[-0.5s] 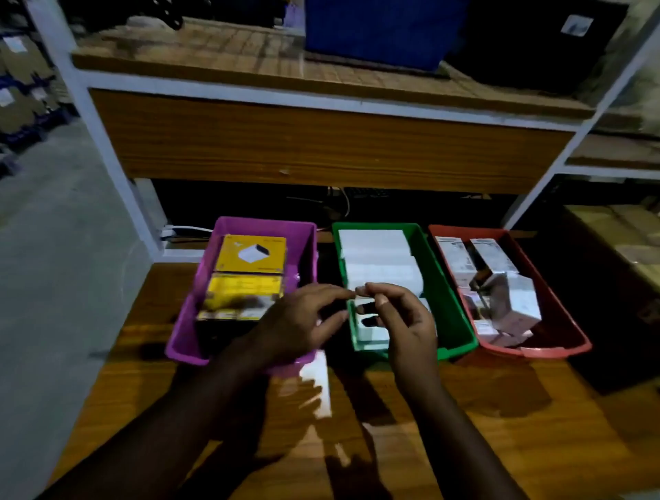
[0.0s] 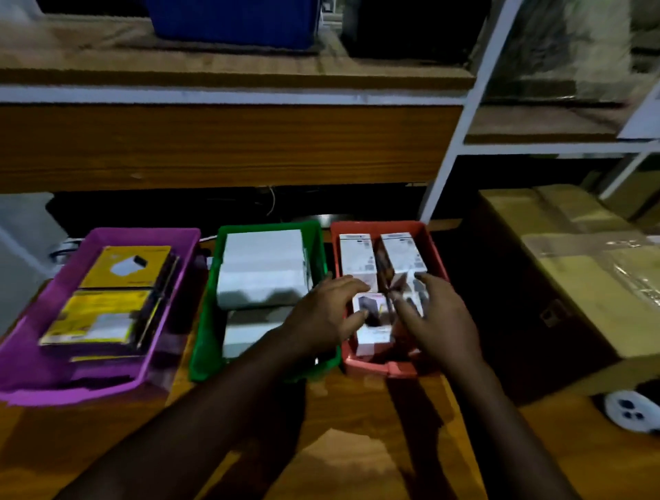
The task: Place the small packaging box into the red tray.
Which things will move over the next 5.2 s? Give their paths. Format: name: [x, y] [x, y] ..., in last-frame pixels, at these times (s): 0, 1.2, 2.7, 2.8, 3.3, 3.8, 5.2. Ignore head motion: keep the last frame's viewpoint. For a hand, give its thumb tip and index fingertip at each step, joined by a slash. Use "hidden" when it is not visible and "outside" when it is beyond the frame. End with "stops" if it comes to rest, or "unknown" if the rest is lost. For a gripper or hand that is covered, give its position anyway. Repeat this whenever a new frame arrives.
small white packaging box: [408, 299] [432, 295] [450, 293] [447, 292] [446, 296] stops
left hand: [365, 309]/[367, 283] [386, 304]/[373, 291] [384, 276]/[399, 294] [392, 276]/[383, 286] [388, 307]/[378, 259] [396, 309]/[384, 255] [395, 312]/[398, 257]
right hand: [396, 293]/[414, 279] [416, 310]/[425, 282] [423, 309]/[434, 292] [421, 310]/[436, 293] [416, 325]/[421, 277] [416, 310]/[432, 282] [416, 312]/[434, 281]

